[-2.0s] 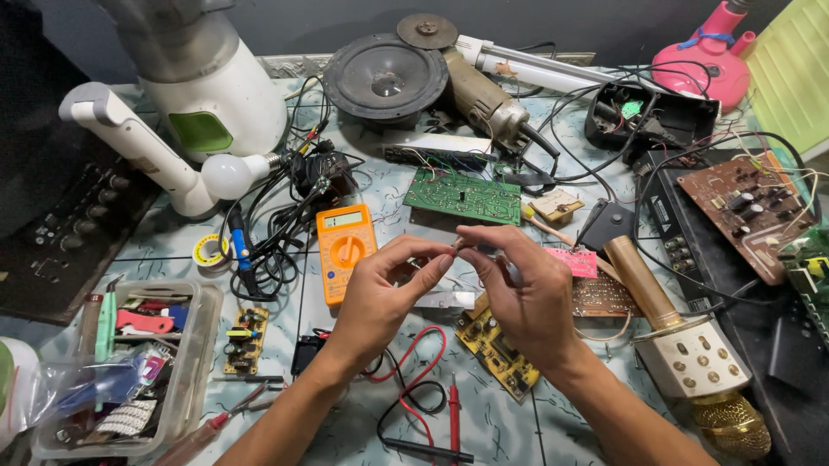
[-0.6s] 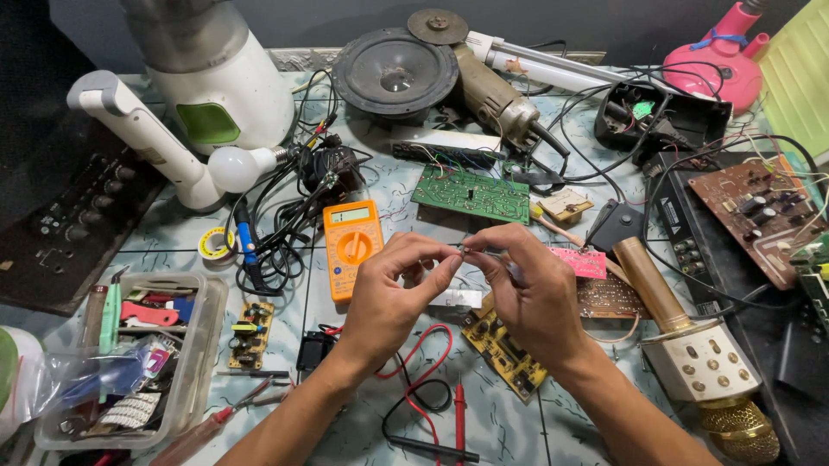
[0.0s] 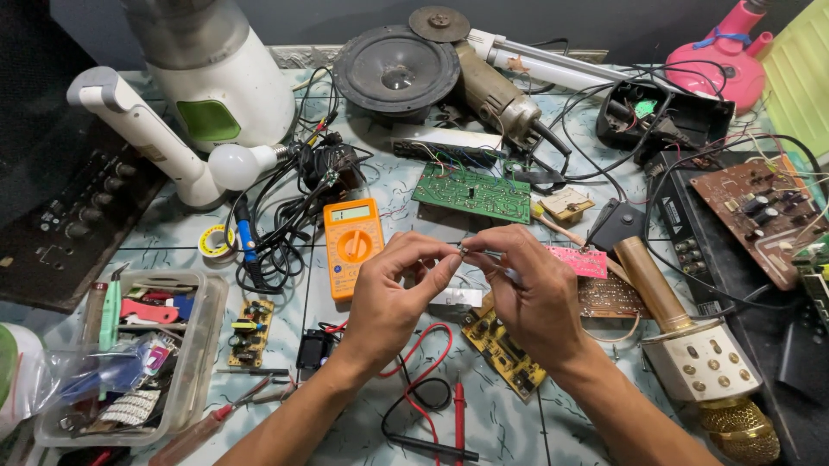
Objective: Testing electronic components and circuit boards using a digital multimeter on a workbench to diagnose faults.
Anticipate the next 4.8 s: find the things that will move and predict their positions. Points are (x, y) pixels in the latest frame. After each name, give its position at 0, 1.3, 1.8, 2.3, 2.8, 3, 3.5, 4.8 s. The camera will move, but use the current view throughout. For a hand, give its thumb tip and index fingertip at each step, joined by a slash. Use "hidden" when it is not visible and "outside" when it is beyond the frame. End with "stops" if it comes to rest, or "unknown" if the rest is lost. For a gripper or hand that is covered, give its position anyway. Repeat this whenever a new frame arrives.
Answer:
red alligator clip: (459, 250) (457, 248) (448, 246) (442, 243) (443, 244) stops
small screwdriver with pale blue handle: (506, 265) hidden (513, 291) (517, 296) stops

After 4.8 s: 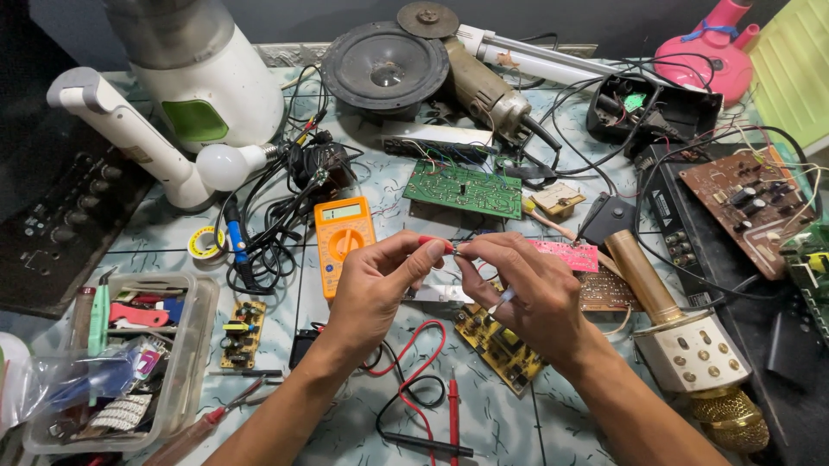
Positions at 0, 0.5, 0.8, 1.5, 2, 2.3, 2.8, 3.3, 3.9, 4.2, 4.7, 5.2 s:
small screwdriver with pale blue handle: (504, 296) (503, 296) (513, 285) (520, 281) (518, 284) (513, 288) (512, 289) (514, 288) (520, 272) (520, 287) (511, 285) (511, 275)
left hand: (440, 247)/(448, 250) (441, 244)/(449, 249) (450, 256)/(454, 235) (448, 263)/(453, 241) (443, 268)/(449, 248) (440, 267)/(447, 252) (439, 268)/(445, 254) (440, 272)/(449, 256) (438, 263)/(443, 241) (443, 260)/(447, 241) (437, 251)/(442, 237) (439, 253)/(440, 231)
right hand: (458, 259)/(451, 249) (457, 257)/(454, 250) (460, 254)/(462, 245) (459, 269)/(456, 258) (457, 274)/(456, 261) (454, 278)/(453, 264) (456, 275)/(455, 263) (452, 281)/(452, 271) (454, 265)/(449, 257) (455, 265)/(457, 252) (455, 264)/(451, 253) (457, 267)/(456, 261)

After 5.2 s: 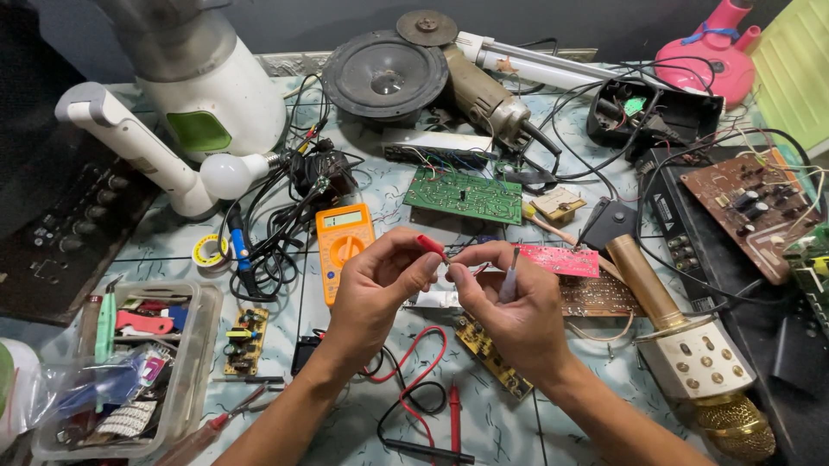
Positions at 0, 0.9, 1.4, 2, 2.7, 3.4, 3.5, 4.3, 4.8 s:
small screwdriver with pale blue handle: (509, 282) (508, 286) (510, 284) (504, 280) (506, 280) (489, 292) (489, 292) (485, 296) (485, 298)
left hand: (438, 261)/(439, 239) (435, 258)/(440, 244) (442, 260)/(443, 255) (431, 253)/(436, 248) (438, 253)/(439, 255) (433, 252)/(437, 257) (434, 254)/(438, 258) (435, 257)/(435, 271) (439, 260)/(439, 271)
right hand: (455, 274)/(454, 268) (452, 271)/(447, 266) (453, 267)/(447, 261) (450, 266)/(438, 256) (449, 272)/(448, 263) (440, 275)/(448, 265) stops

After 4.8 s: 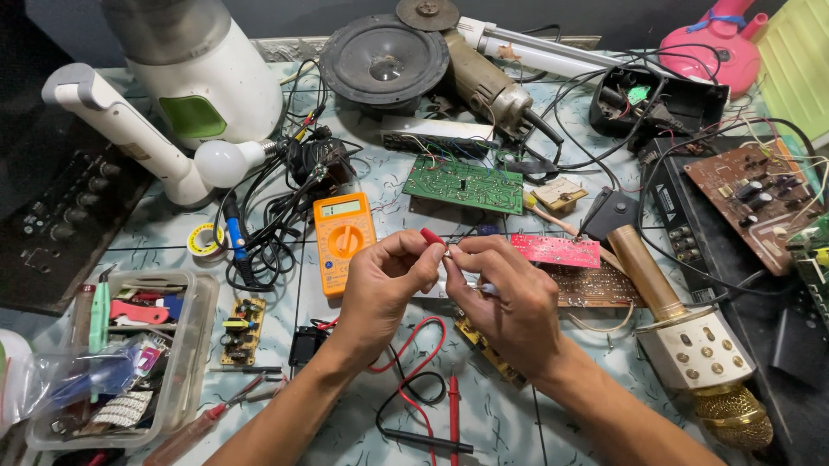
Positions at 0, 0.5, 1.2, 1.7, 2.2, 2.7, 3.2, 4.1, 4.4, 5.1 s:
left hand: (440, 249)/(440, 260) (437, 248)/(437, 264) (441, 248)/(434, 262) (440, 247)/(435, 262) (441, 250)/(438, 260) (441, 252)/(439, 257) (437, 247)/(440, 254) (436, 249)/(440, 243) stops

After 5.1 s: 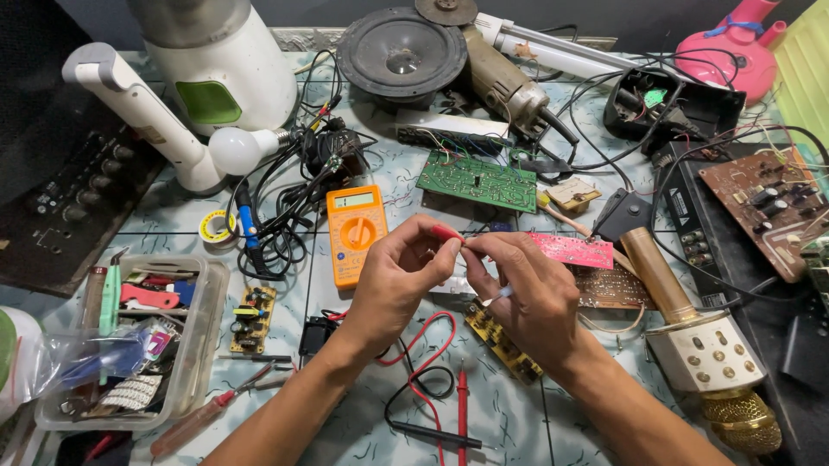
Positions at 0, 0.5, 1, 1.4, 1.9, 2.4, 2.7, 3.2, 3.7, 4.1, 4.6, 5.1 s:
red alligator clip: (447, 234) (448, 233) (445, 231) (442, 229) (444, 229) (438, 225) (416, 211) (414, 210) (418, 213) (422, 213) (427, 215) (435, 219)
small screwdriver with pale blue handle: (503, 293) (504, 293) (499, 291) (489, 289) (488, 299) (491, 287) (498, 265) (482, 258) (464, 239) stops
left hand: (460, 247)/(461, 234) (463, 249)/(461, 234) (457, 244)/(458, 240) (449, 239)/(456, 237) (452, 241)/(458, 236) (447, 238)/(454, 233) (423, 220)/(436, 209) (418, 216)/(431, 203) (427, 225)/(435, 214) (429, 231)/(437, 217) (432, 232)/(439, 217) (441, 236)/(445, 221)
right hand: (463, 249)/(463, 243) (465, 245)/(465, 242) (456, 248)/(461, 241) (455, 247)/(457, 241) (455, 249)/(460, 243) (451, 246)/(453, 233) (469, 262)/(488, 229) (466, 258)/(464, 239) (472, 248)/(459, 234) stops

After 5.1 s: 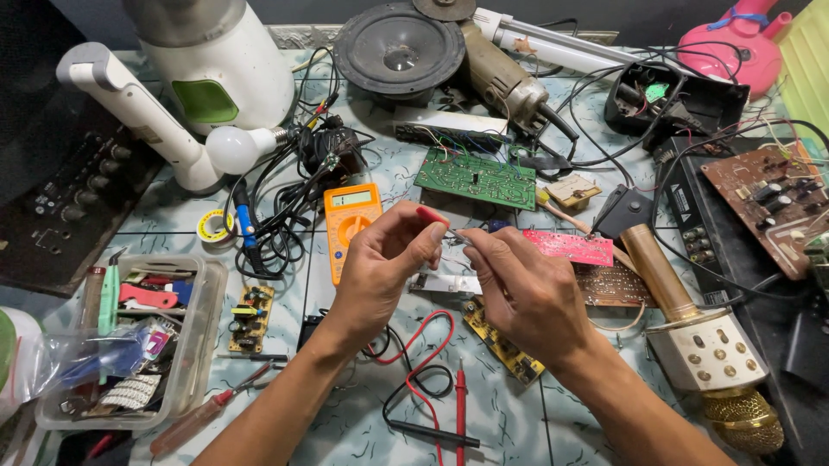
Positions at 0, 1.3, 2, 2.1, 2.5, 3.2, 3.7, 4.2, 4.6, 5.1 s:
red alligator clip: (433, 216) (461, 228) (458, 230) (459, 230) (459, 230) (458, 232) (462, 234) stops
small screwdriver with pale blue handle: (465, 238) (508, 248) (507, 252) (508, 252) (504, 253) (504, 255) (504, 256) (508, 257) stops
left hand: (439, 234)/(443, 219) (458, 238)/(471, 234) (450, 230)/(457, 233) (451, 231)/(459, 234) (450, 229)/(457, 222) (456, 237)/(458, 235) (459, 240)/(459, 237) (459, 238)/(464, 217) stops
right hand: (470, 249)/(455, 237) (472, 243)/(475, 228) (469, 244)/(471, 233) stops

